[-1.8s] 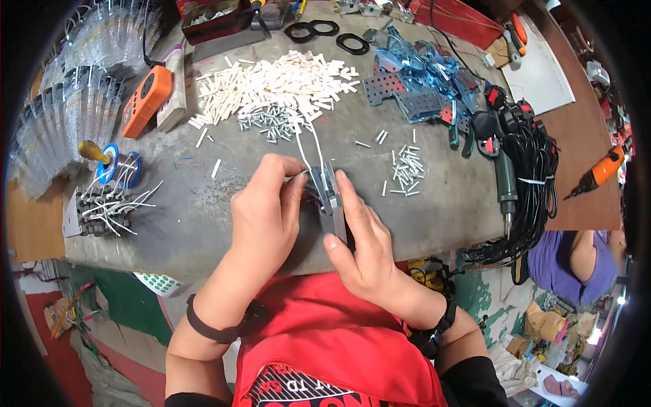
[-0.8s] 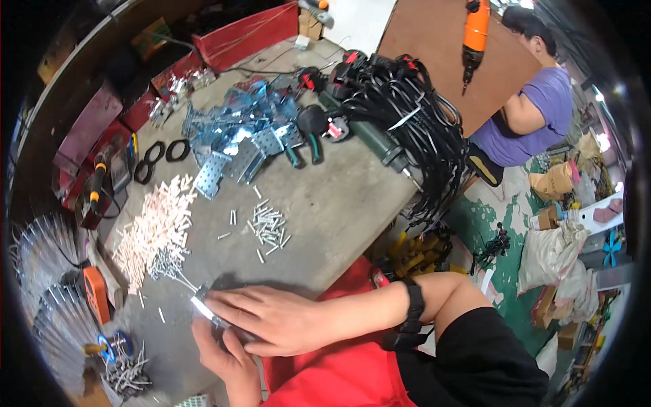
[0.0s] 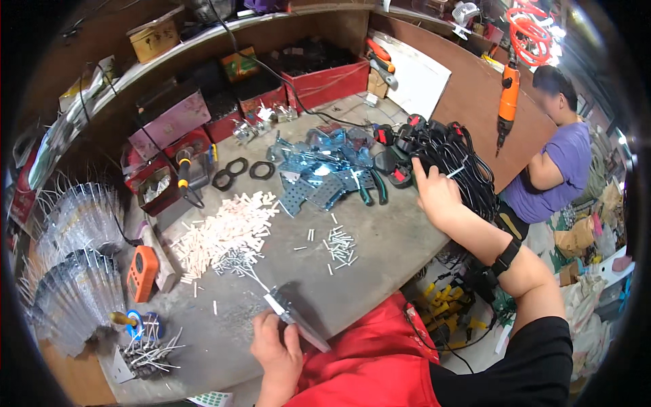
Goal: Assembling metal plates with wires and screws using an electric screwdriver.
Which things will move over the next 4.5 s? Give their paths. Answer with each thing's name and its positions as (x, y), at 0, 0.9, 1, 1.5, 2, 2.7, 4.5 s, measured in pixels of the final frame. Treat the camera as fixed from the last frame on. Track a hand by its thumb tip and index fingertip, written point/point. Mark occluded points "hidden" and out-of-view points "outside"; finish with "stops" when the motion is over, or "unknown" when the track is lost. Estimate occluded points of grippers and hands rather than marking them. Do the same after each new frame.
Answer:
tapered metal plate assembly with white wires: (292, 317) (290, 317) (290, 317) (291, 325) (301, 323) (302, 322) (305, 315)
green electric screwdriver: (415, 163) (442, 139) (432, 141) (480, 155) (415, 240) (358, 261) (362, 244)
left hand: (292, 325)/(279, 314) (290, 325)/(277, 313) (290, 323)/(276, 312) (290, 330)/(278, 320) (296, 336)/(280, 328) (299, 330)/(283, 322) (150, 166)/(144, 162)
right hand: (424, 200)/(418, 161) (464, 143)/(439, 139) (452, 145)/(431, 146) (474, 171)/(463, 143) (431, 226)/(399, 198) (384, 226)/(362, 227) (387, 216)/(363, 215)

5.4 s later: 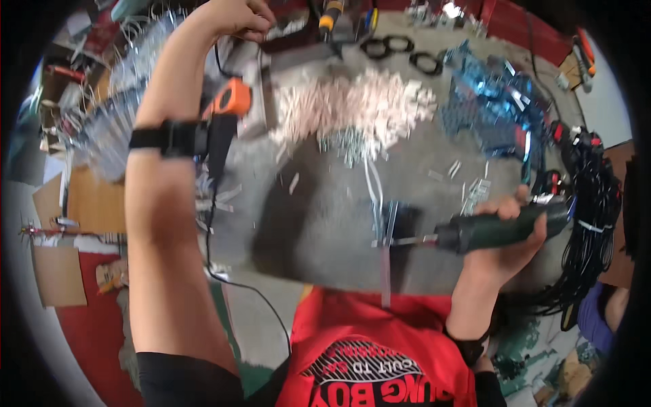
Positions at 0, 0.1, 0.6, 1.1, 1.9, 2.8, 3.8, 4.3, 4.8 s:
tapered metal plate assembly with white wires: (386, 244) (386, 244) (386, 244) (386, 244) (386, 244) (386, 244) (378, 261) (370, 263) (365, 255)
green electric screwdriver: (496, 228) (489, 241) (490, 249) (493, 246) (486, 242) (479, 239) (473, 244) (468, 243) (472, 227)
handful of small nuts: hidden (294, 154) (317, 227) stops
left hand: (255, 43)/(259, 42) (297, 172)/(305, 169) (298, 251)/(309, 231) (292, 257)/(292, 251) (284, 263)/(288, 256) (354, 263)/(350, 257) (355, 265)/(350, 261) (364, 276)/(353, 254) (366, 269)/(352, 234)
right hand: (538, 222)/(518, 193) (533, 227)/(514, 200) (537, 239)/(519, 213) (536, 236)/(517, 210) (532, 232)/(513, 209) (524, 224)/(504, 205) (525, 232)/(504, 219) (523, 228)/(502, 197) (514, 214)/(492, 193)

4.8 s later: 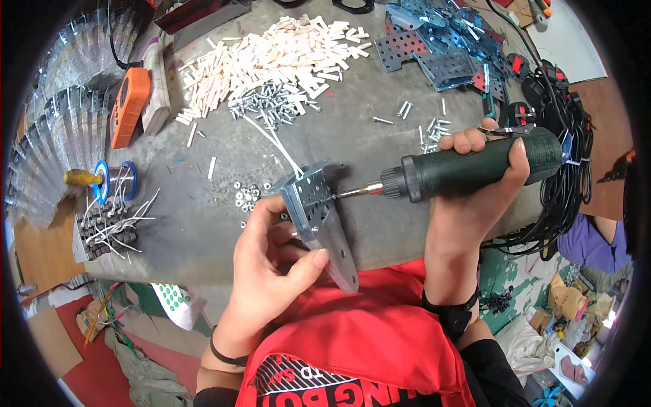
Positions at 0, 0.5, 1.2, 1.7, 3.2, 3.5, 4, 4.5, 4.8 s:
tapered metal plate assembly with white wires: (320, 224) (366, 271) (329, 235) (329, 235) (331, 205) (330, 242) (187, 335) (86, 250) (89, 257)
green electric screwdriver: (468, 168) (492, 169) (482, 199) (479, 193) (504, 162) (581, 167) (580, 181) (578, 196) (578, 196)
left hand: (327, 248)/(297, 199) (335, 295)/(292, 249) (234, 256)/(230, 253) (304, 259)/(298, 251) (330, 221)/(317, 225) (331, 235)/(362, 203) outside/(143, 336) (88, 268)/(74, 267) (142, 341)/(147, 327)
right hand: (523, 148)/(489, 122) (550, 147)/(518, 105) (540, 182)/(513, 157) (537, 172)/(510, 145) (543, 150)/(520, 136) (599, 162)/(574, 136) (553, 179)/(565, 135) (463, 104)/(483, 68) (498, 80)/(506, 55)

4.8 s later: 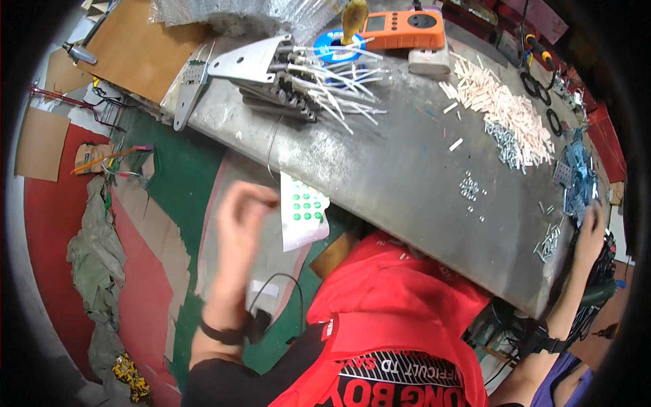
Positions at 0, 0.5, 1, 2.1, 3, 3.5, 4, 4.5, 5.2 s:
tapered metal plate with white wires: (247, 61) (247, 61) (247, 61) (251, 40) (495, 273) (490, 255) (489, 244) (490, 246) (494, 248)
perforated metal bracket: hidden (597, 249) (589, 267) (548, 242) (533, 245) (530, 229) (532, 214) (529, 215) (533, 219)
perforated metal bracket: hidden (598, 250) (589, 268) (527, 245) (511, 248) (570, 237) (566, 241) stops
sheet of green stickers: (303, 211) (297, 213) (304, 213) (323, 203) stops
left hand: (265, 202)/(266, 195) (301, 227)/(305, 203) (312, 212)/(308, 194) (278, 56)/(283, 31) (534, 260)/(529, 240) (531, 231)/(527, 219) (529, 221)/(525, 205) (526, 223)/(523, 206) (529, 226)/(525, 196)
right hand: (589, 209)/(596, 200) (601, 263)/(600, 236) (590, 280)/(591, 249) (555, 253)/(549, 249) (543, 247)/(552, 239) (588, 242)/(592, 233) (566, 210)/(570, 203) (542, 245)/(547, 236) (546, 251)/(543, 248)

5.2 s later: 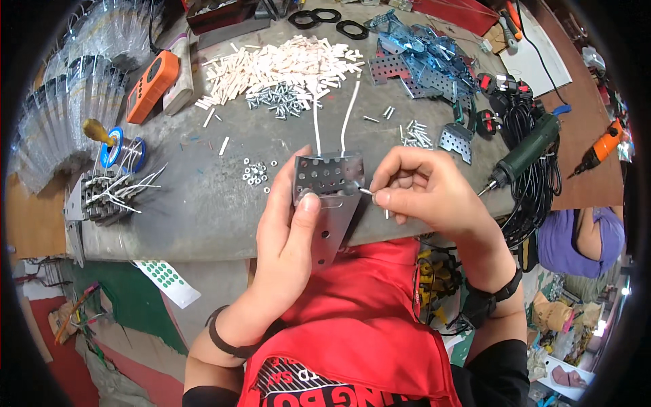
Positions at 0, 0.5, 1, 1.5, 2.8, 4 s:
tapered metal plate with white wires: (330, 224) (341, 224) (359, 238) (364, 213) (383, 212) (377, 183)
perforated metal bracket: (329, 174) (346, 176) (357, 175) (362, 151) (393, 189) (379, 156)
perforated metal bracket: (457, 141) (457, 141) (457, 141) (457, 141) (345, 187) hidden
small silver screw: (387, 213) (391, 221) (357, 191) hidden hidden hidden
left hand: (313, 194)/(304, 154) (329, 193)/(320, 158) (358, 203)/(357, 175) (353, 194)/(349, 166) (311, 186)/(323, 175) (373, 194)/(361, 156)
right hand: (382, 196)/(379, 192) (390, 203)/(390, 195) (377, 191)/(373, 180) (370, 223)/(381, 151) (371, 238)/(403, 173) (446, 192)/(470, 134)

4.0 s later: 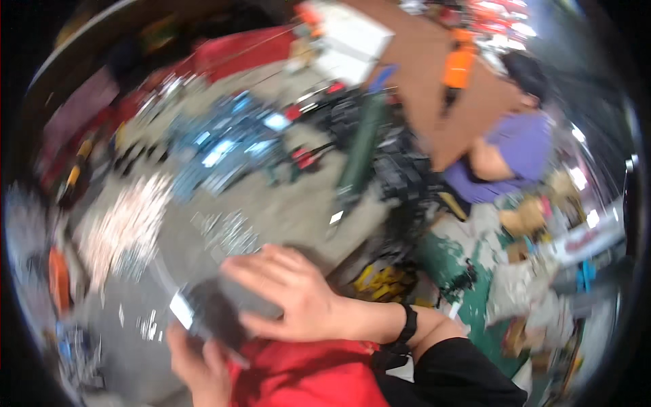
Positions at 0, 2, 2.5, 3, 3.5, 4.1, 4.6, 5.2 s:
green electric screwdriver: (361, 151) (295, 259) (288, 260) (284, 263) (285, 268) (281, 272) (279, 260) (281, 260)
tapered metal plate with white wires: (212, 321) (212, 352) (212, 352) (212, 352) (207, 349) (204, 345) (203, 347) (178, 330)
perforated metal bracket: (195, 305) (188, 336) (188, 336) (188, 336) (183, 333) (182, 324) (183, 327) (195, 352)
perforated metal bracket: hidden (191, 331) (191, 331) (191, 331) (189, 330) (185, 326) (179, 334) (185, 360)
left hand: (206, 338)/(182, 314) (145, 363)/(138, 360) (149, 364)/(144, 361) (190, 356)/(184, 355) (194, 355)/(185, 353) (194, 349)/(186, 349) (204, 358)/(179, 331) (210, 377)/(169, 348)
right hand: (250, 316)/(231, 261) (314, 232)/(275, 218) (305, 232)/(273, 222) (304, 231)/(272, 229) (307, 232)/(274, 232) (308, 233)/(276, 233) (299, 227)/(267, 222) (303, 221)/(267, 214)

